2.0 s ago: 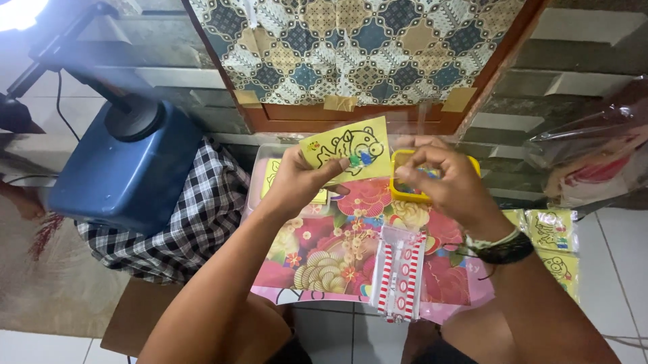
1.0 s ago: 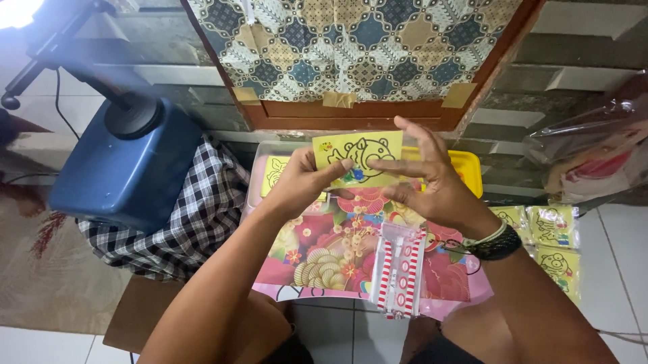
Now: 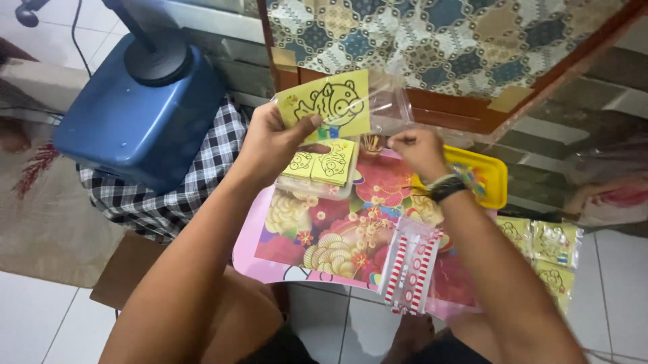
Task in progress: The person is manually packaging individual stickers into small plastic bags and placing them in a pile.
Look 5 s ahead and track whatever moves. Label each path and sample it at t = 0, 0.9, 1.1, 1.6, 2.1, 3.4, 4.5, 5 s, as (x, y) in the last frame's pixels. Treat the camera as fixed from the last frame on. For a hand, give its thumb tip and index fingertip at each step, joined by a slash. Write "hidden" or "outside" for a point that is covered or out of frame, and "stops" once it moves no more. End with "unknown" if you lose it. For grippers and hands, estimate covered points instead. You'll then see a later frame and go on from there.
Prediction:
clear bag with yellow cartoon sticker and colored pieces: (326, 107) (323, 98) (362, 100) (423, 135) (420, 135) (414, 130) (403, 172) (400, 173)
wooden toothpick: hidden (459, 74) (494, 97) (479, 153) hidden hidden hidden hidden
left hand: (317, 118)/(318, 108) (313, 111)/(316, 103) (347, 118)/(352, 108) (409, 145)/(410, 139) (402, 139)/(404, 143) (409, 139)/(405, 136) (415, 143)/(410, 127) (405, 133)/(405, 134)
right hand: (394, 146)/(392, 141) (466, 74)/(473, 67) (519, 110)/(521, 100) (469, 149)/(475, 140) (457, 148)/(462, 141) (431, 169)/(419, 150) (434, 158)/(433, 153) (437, 155)/(431, 155)

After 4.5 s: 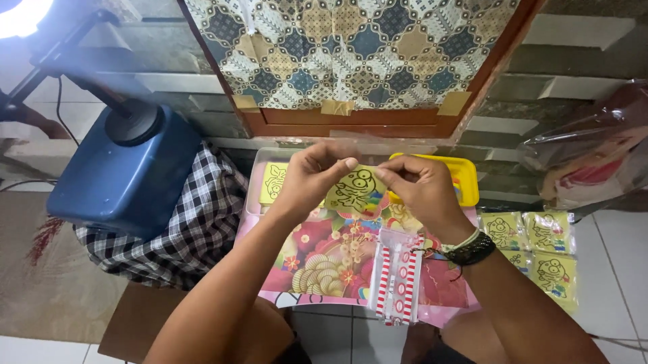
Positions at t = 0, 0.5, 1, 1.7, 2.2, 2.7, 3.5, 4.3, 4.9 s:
clear bag with yellow cartoon sticker and colored pieces: (355, 190) (354, 191) (358, 189) (358, 185) (359, 180) (361, 181) (374, 177) (563, 310) (557, 242)
left hand: (359, 163)/(355, 150) (351, 156)/(352, 156) (350, 155)/(351, 154) (354, 166)/(360, 150) (355, 166)/(355, 152) (347, 177)/(352, 166) (354, 167)/(353, 157) (305, 183)/(305, 178) (270, 192)/(272, 194)
right hand: (382, 174)/(380, 169) (383, 170)/(379, 171) (391, 161)/(388, 163) (397, 155)/(395, 152) (379, 170)/(383, 149) (382, 179)/(383, 173) (397, 169)/(399, 166) (583, 314)/(584, 313) (576, 246)/(576, 242)

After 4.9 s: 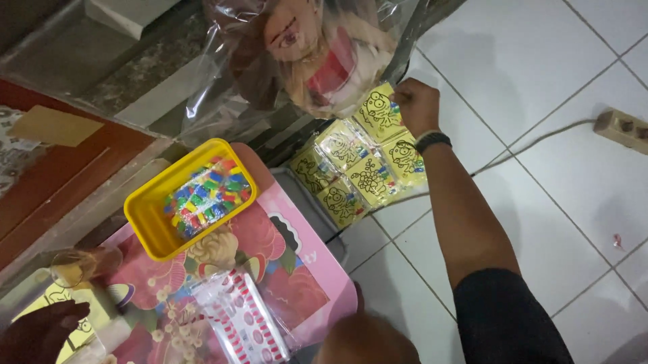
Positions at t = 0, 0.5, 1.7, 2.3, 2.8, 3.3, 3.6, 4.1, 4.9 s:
clear bag with yellow cartoon sticker and colored pieces: (380, 110) (362, 107) stops
small clear plastic bag: hidden hidden (228, 252) (14, 351) outside outside outside outside outside
left hand: (71, 321)/(82, 315) (78, 328)/(86, 319) outside/(79, 341) outside/(27, 319) outside/(11, 342) outside outside outside outside
right hand: (398, 99)/(395, 95) (383, 131)/(386, 111) (227, 244)/(222, 242) outside/(1, 342) outside outside outside outside outside

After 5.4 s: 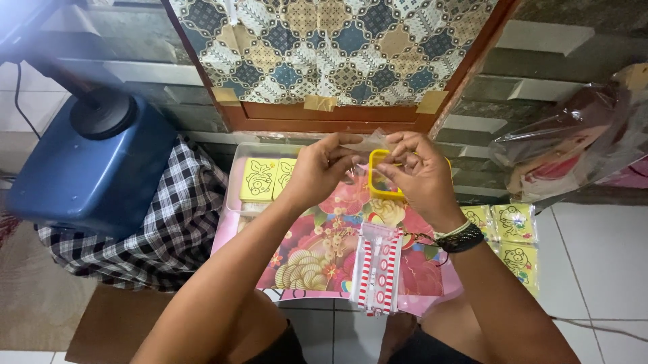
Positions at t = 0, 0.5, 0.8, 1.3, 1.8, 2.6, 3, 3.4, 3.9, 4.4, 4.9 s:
small clear plastic bag: (362, 160) (364, 153) (357, 170) (289, 169) (225, 184) (232, 172) (303, 170) (347, 179) (363, 176) (360, 180) (348, 181)
yellow cartoon fish sticker: (286, 174) (286, 174) (286, 174) (286, 174) (301, 169) (289, 175) (373, 126) (399, 142) (394, 165) (363, 185) (347, 187)
left hand: (356, 159)/(361, 139) (351, 154)/(354, 132) (351, 180)/(366, 143) (274, 179)/(278, 179) (215, 182)/(221, 180) (220, 176)/(225, 171) (291, 168)/(295, 163) (340, 171)/(347, 169) (352, 177)/(367, 130) (355, 178)/(364, 138) (356, 160)/(357, 124)
right hand: (379, 165)/(397, 153) (385, 165)/(380, 160) (368, 177)/(368, 178) (310, 169)/(308, 168) (280, 195)/(277, 180) (293, 160)/(295, 155) (398, 131)/(403, 122) (427, 137)/(430, 134) (416, 152)/(414, 148) (377, 167)/(375, 164) (366, 174)/(364, 163)

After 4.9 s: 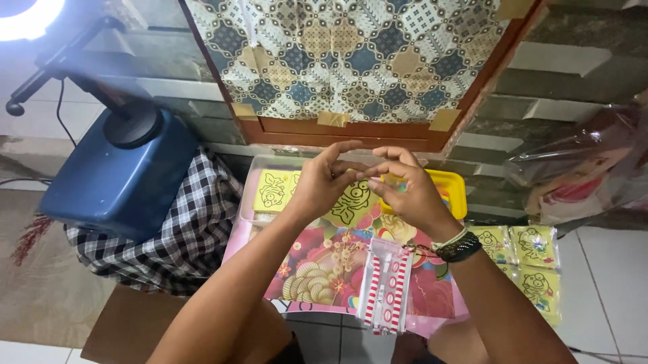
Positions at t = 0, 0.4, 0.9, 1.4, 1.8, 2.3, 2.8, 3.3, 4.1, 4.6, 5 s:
small clear plastic bag: (350, 195) (346, 196) (353, 202) (338, 204) (337, 200) (350, 201) (359, 203) (357, 205) (357, 196) (371, 151) (370, 150)
yellow cartoon fish sticker: (349, 201) (345, 201) (352, 207) (338, 207) (338, 204) (349, 205) (360, 206) (358, 208) (356, 200) (366, 152) (363, 149)
small multicolored strip packet: hidden hidden hidden hidden hidden (430, 155) (380, 175) (372, 197) (363, 196) (374, 170) (372, 166)
left hand: (359, 175)/(360, 141) (358, 162)/(354, 127) (351, 196)/(360, 176) (334, 196)/(343, 175) (328, 195)/(339, 172) (348, 195)/(356, 174) (363, 199)/(370, 181) (361, 201)/(368, 182) (367, 188)/(378, 145) (352, 161)/(347, 151) (359, 164)/(347, 149)
right hand: (368, 188)/(367, 177) (372, 188)/(369, 174) (378, 192)/(377, 186) (423, 199)/(424, 196) (428, 196)/(421, 193) (430, 156)/(435, 149) (381, 183)/(382, 176) (377, 183)/(378, 179) (370, 194)/(374, 188) (395, 155)/(386, 165) (400, 155)/(387, 159)

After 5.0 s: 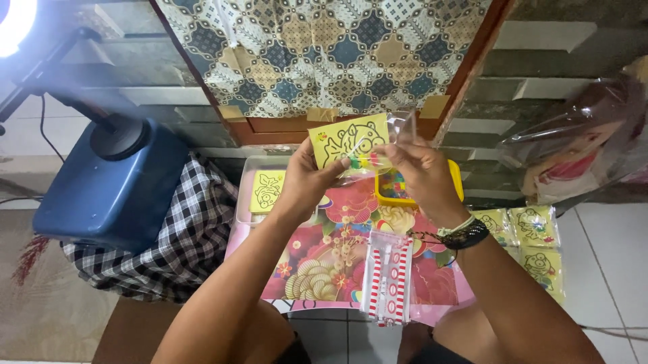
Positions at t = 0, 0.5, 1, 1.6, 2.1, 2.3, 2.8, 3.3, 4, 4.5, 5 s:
small clear plastic bag: (358, 144) (357, 141) (360, 144) (291, 130) (243, 146) (241, 149) (266, 141) (352, 146) (373, 160) (374, 167) (362, 158)
yellow cartoon fish sticker: (350, 144) (349, 141) (352, 144) (283, 132) (236, 148) (234, 151) (259, 143) (342, 146) (366, 160) (368, 167) (359, 158)
small multicolored strip packet: (362, 161) (359, 159) (362, 164) (293, 152) (245, 167) (242, 168) (270, 160) (349, 166) (369, 178) (366, 187) (355, 181)
wooden toothpick: hidden hidden hidden hidden hidden hidden (366, 135) (403, 154) (393, 166) hidden hidden
left hand: (349, 159)/(336, 144) (350, 155)/(334, 140) (352, 159)/(335, 146) (285, 148)/(270, 136) (237, 164)/(226, 150) (234, 166)/(224, 152) (260, 156)/(248, 142) (339, 163)/(325, 146) (360, 175)/(347, 157) (358, 181)/(352, 163) (353, 172)/(345, 154)
right hand: (389, 147)/(377, 152) (382, 157)/(375, 155) (376, 164)/(373, 163) (352, 165)/(351, 161) (334, 173)/(342, 168) (333, 178)/(345, 179) (372, 136)/(371, 132) (408, 154)/(411, 145) (403, 174)/(403, 164) (409, 173)/(405, 166) (377, 175)/(376, 168)

